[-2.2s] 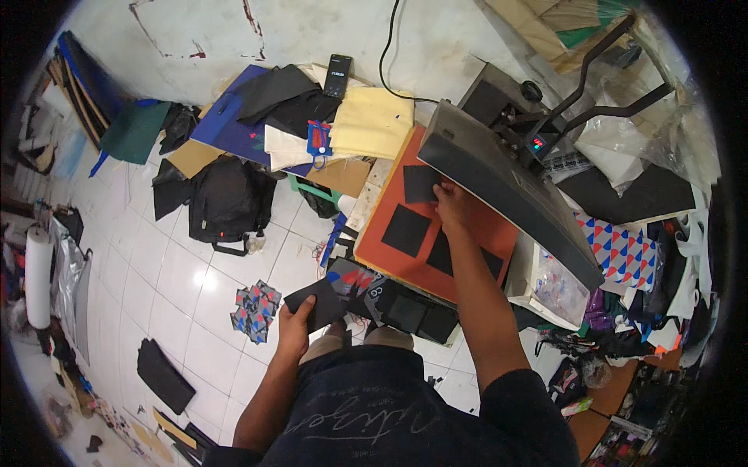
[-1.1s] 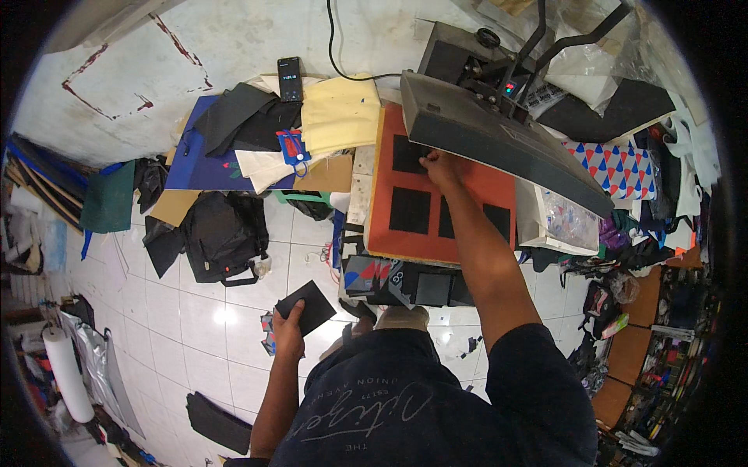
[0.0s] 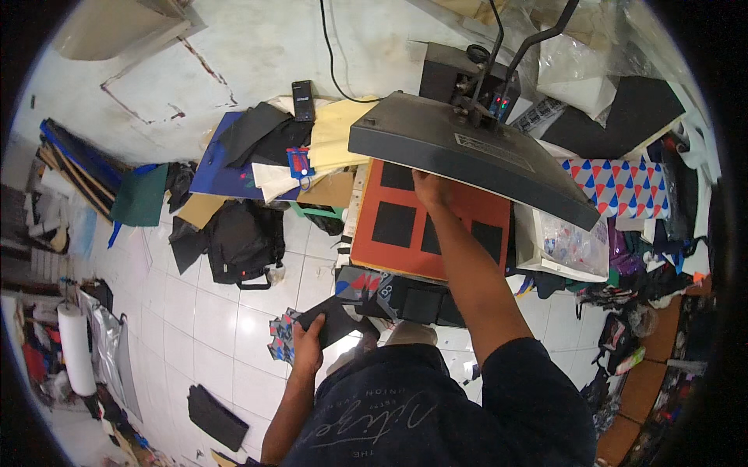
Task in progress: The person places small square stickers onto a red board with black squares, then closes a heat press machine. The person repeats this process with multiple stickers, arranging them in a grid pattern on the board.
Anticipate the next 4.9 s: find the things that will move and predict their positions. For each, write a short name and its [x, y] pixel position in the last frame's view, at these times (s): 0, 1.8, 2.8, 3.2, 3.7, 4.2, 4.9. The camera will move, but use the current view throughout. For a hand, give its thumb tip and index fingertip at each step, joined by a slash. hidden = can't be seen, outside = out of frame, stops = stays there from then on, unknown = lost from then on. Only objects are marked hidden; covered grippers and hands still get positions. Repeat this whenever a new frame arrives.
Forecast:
black fabric square: [326, 321] [440, 189] [448, 190] stops
left hand: [320, 317]/[319, 313] [349, 361]/[346, 359] [337, 366]/[335, 365] [332, 351]/[331, 351] [349, 366]/[346, 366] [410, 337]/[404, 326] [427, 293]/[426, 283]
right hand: [414, 169]/[426, 164] [457, 187]/[458, 176] [520, 275]/[521, 275] [508, 291]/[507, 289] [453, 324]/[458, 298] [453, 325]/[457, 304] [456, 291]/[457, 290]

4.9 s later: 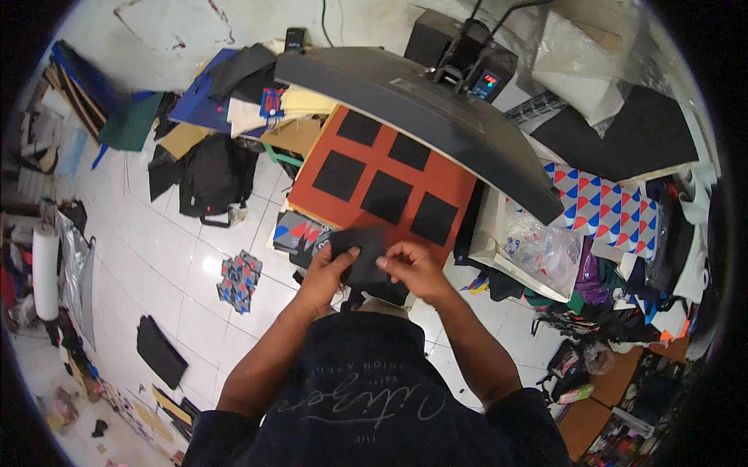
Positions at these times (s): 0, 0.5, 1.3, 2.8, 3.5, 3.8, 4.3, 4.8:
black fabric square: [359, 255] [457, 172] stops
left hand: [353, 252]/[357, 242] [280, 310]/[278, 305] [273, 315]/[271, 313] [261, 321]/[258, 319] [244, 278]/[243, 278] [213, 284]/[213, 279] [226, 242]/[227, 241] [233, 274]/[234, 272]
right hand: [385, 258]/[389, 258] [469, 176]/[472, 182] [468, 180]/[477, 180] [473, 193]/[475, 193] [350, 303]/[357, 297] [361, 361]/[366, 360] [327, 326]/[334, 331] [373, 331]/[381, 334]

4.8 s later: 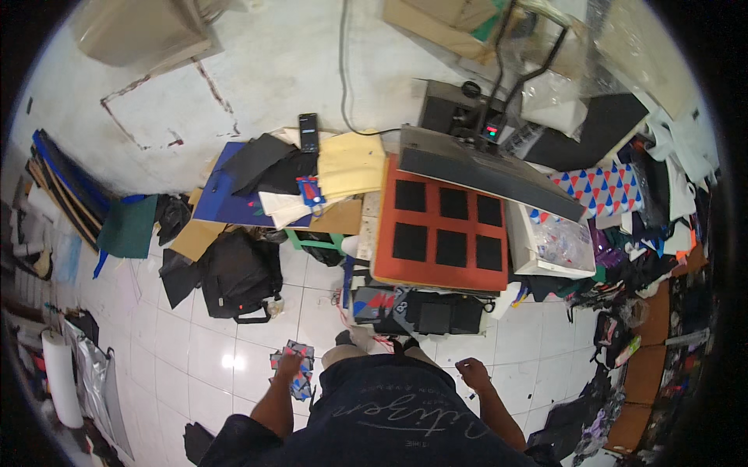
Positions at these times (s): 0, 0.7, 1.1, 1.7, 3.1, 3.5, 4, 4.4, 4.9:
left hand: [299, 364]/[298, 362] [300, 268]/[282, 258] [318, 178]/[303, 163] [320, 172]/[307, 159] [302, 383]/[297, 384] [321, 329]/[316, 324] [324, 396]/[321, 393] [350, 373]/[343, 372] [344, 388]/[336, 387]
right hand: [456, 366]/[461, 367] [461, 375]/[462, 378] [440, 400]/[440, 404] [374, 411]/[371, 416] [543, 321]/[541, 327] [572, 267]/[569, 268] [529, 253]/[533, 246] [529, 254]/[531, 247] [541, 250]/[541, 248]

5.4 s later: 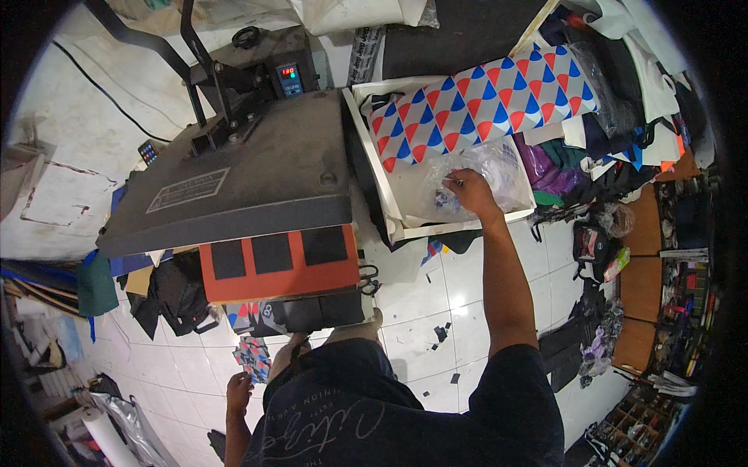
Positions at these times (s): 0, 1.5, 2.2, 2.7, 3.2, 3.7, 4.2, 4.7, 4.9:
clear plastic bag of stickers: [477, 181] [441, 194] stops
bunch of small blue stickers: [448, 182] [234, 326] [216, 329] [228, 335] [248, 346] [254, 343] [232, 348] [214, 347] [210, 350]
small blue square sticker: hidden hidden [207, 323] [235, 273] [248, 261] [241, 264] [252, 259] [250, 261] [248, 263]
left hand: [249, 377]/[248, 375] [231, 302]/[246, 302] [205, 314]/[218, 307] [219, 318]/[230, 314] [237, 332]/[247, 326] [242, 328]/[252, 324] [219, 333]/[229, 330] [206, 333]/[215, 330] [203, 337]/[214, 334]
right hand: [448, 184]/[450, 178] [242, 325]/[237, 308] [214, 322]/[217, 315] [239, 271]/[247, 265] [250, 254]/[252, 249] [246, 264]/[248, 255] [254, 255]/[261, 244] [260, 257]/[262, 248] [258, 260]/[261, 250]

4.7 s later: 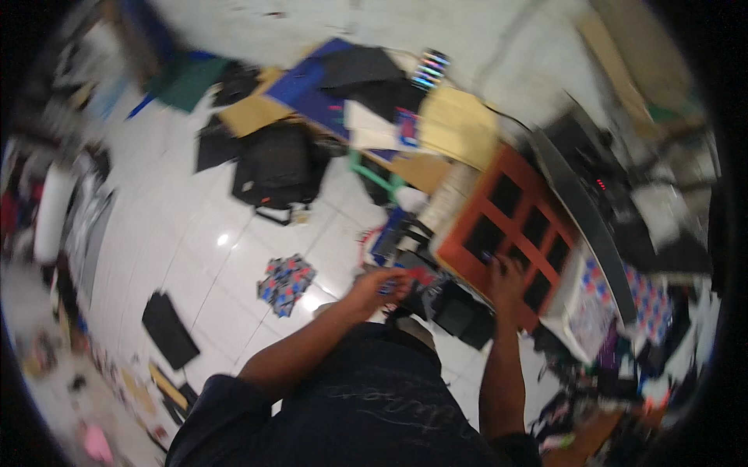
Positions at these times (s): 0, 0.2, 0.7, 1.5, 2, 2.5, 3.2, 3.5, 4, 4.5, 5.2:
right hand: [496, 262]/[500, 256] [497, 263]/[502, 258] [482, 261]/[489, 254] [481, 258]/[488, 253] [491, 270]/[496, 267] [482, 259]/[487, 254] [483, 261]/[487, 256] [482, 261]/[484, 254] [496, 267]/[499, 264] [486, 263]/[489, 255] [497, 268]/[504, 260]

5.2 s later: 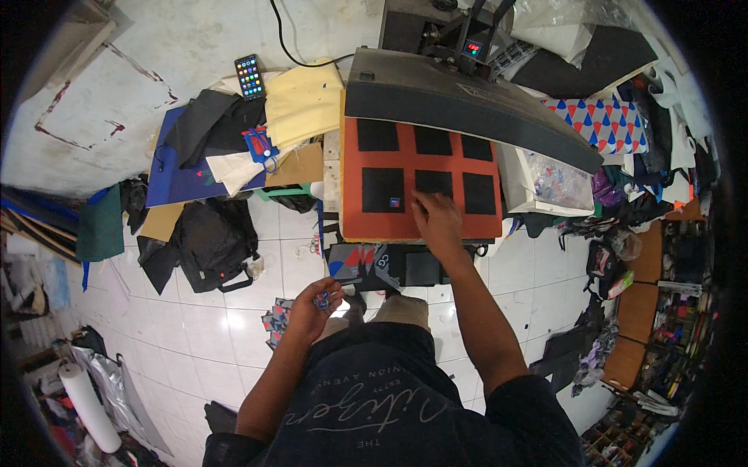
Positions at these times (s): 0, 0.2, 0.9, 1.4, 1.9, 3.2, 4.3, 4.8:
bunch of small blue stickers: [321, 300] [331, 291] [378, 284] [407, 293] [417, 293] [417, 290] [395, 302] [393, 302]
small blue square sticker: hidden hidden [381, 275] [422, 265] [416, 263] [429, 267] [441, 202] [440, 204]
left hand: [321, 284]/[330, 281] [332, 278]/[342, 271] [374, 276]/[380, 260] [408, 276]/[411, 267] [410, 271]/[413, 268] [422, 272]/[422, 268] [395, 286]/[397, 284] [392, 285]/[394, 284]
right hand: [416, 205]/[418, 193] [403, 248]/[403, 237] [392, 278]/[385, 263] [430, 265]/[429, 263] [428, 268]/[421, 268] [436, 265]/[434, 264] [446, 200]/[449, 198] [446, 201]/[448, 198]

